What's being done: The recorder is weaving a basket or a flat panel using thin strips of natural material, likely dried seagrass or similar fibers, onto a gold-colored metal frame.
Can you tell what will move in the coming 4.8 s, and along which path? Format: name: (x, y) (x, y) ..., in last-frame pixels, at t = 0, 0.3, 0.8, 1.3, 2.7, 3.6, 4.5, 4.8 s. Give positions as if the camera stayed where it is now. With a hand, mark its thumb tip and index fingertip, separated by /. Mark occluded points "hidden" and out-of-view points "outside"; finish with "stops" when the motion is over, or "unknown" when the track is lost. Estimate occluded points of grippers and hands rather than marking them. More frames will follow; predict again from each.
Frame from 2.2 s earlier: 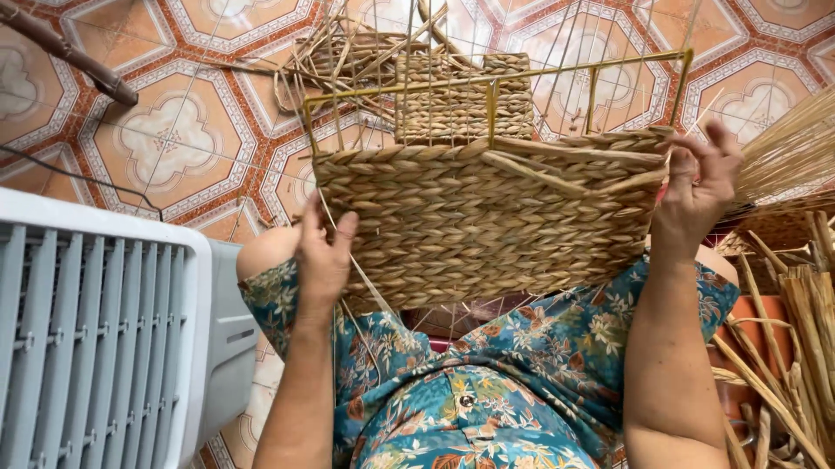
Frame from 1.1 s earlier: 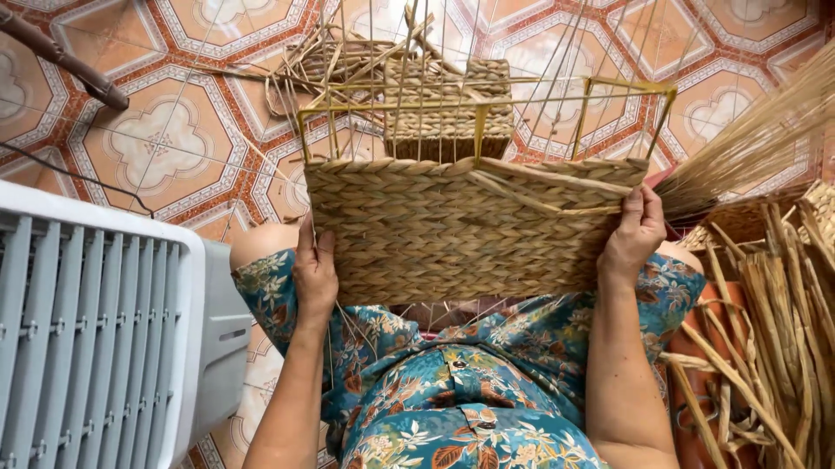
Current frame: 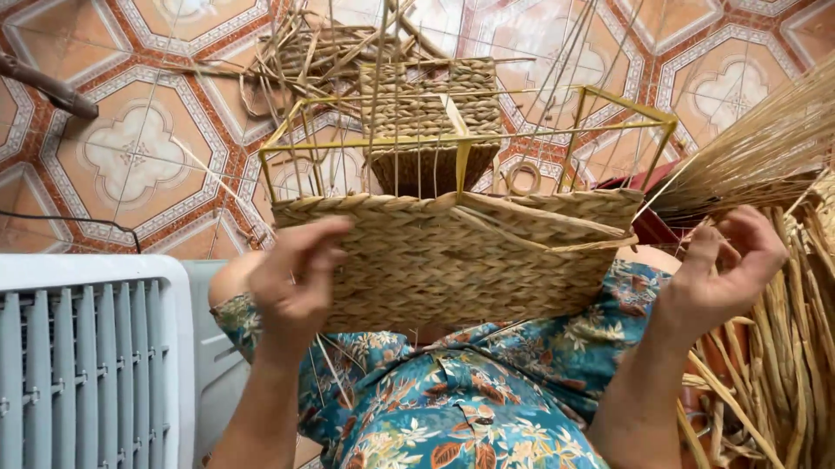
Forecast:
left hand: (317, 232)/(316, 213) (466, 200)/(488, 181) (472, 205)/(489, 189) (470, 193)/(476, 182) (511, 208)/(513, 193) (520, 192)/(522, 187) (526, 192)/(520, 187) (525, 188)/(529, 179)
right hand: (669, 222)/(712, 207) (502, 234)/(522, 197) (516, 204)/(522, 192) (515, 180)/(514, 156) (568, 216)/(565, 197) (573, 202)/(585, 184) (582, 189)/(588, 175) (560, 179)/(560, 160)

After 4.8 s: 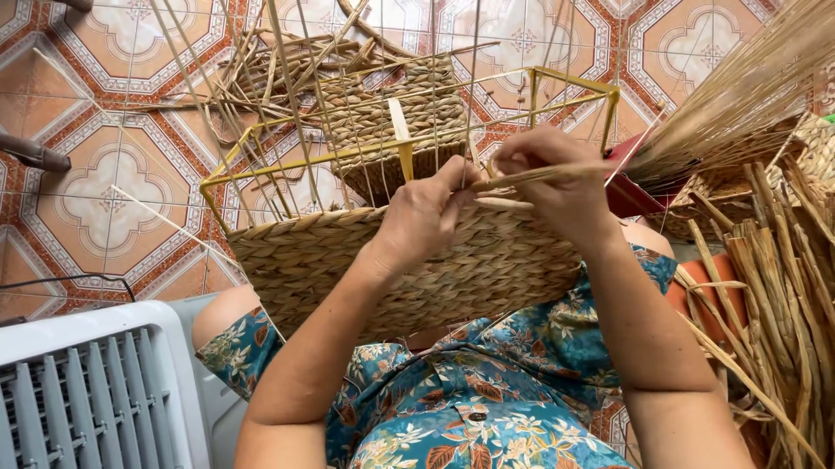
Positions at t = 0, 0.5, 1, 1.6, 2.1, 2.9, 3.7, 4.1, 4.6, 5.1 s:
woven basket on gold metal frame: (411, 250) (410, 247) (412, 246) (410, 249) (407, 250) (421, 234) (424, 239) (420, 241) stops
long dried fiber strand: hidden hidden hidden hidden hidden hidden (783, 198) (667, 200) (675, 184) (701, 183)
left hand: (471, 186)/(473, 176) (483, 181)/(487, 175) (467, 169)/(473, 162) (501, 181)/(493, 175) (502, 173)/(506, 165) (470, 171)/(474, 131) (497, 179)/(498, 162) (500, 182)/(501, 173) (497, 188)/(495, 179) (517, 183)/(522, 180)
right hand: (508, 169)/(505, 150) (556, 181)/(551, 154) (566, 199)/(574, 192) (538, 179)/(531, 155) (542, 177)/(547, 156) (776, 192)/(771, 183) (654, 135)/(657, 114) (529, 176)/(533, 163) (499, 190)/(506, 174) (556, 193)/(560, 184)

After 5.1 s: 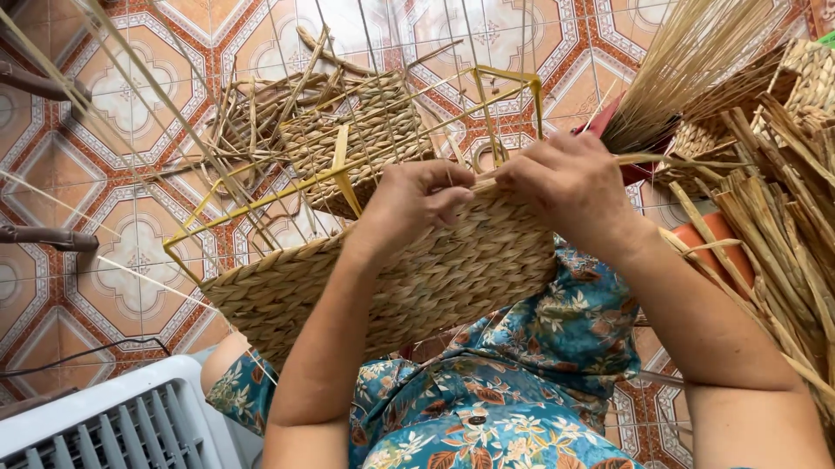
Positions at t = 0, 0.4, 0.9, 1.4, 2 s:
long dried fiber strand: (639, 159) (624, 180) (557, 217) (565, 212) (604, 215)
left hand: (467, 189)/(474, 185) (462, 180)/(457, 175) (470, 179)/(467, 182) (466, 168)/(475, 170) (458, 176)/(466, 171)
right hand: (504, 192)/(504, 183) (498, 166)/(482, 142) (540, 154)/(514, 157) (554, 177)/(563, 171) (745, 164)/(752, 163)

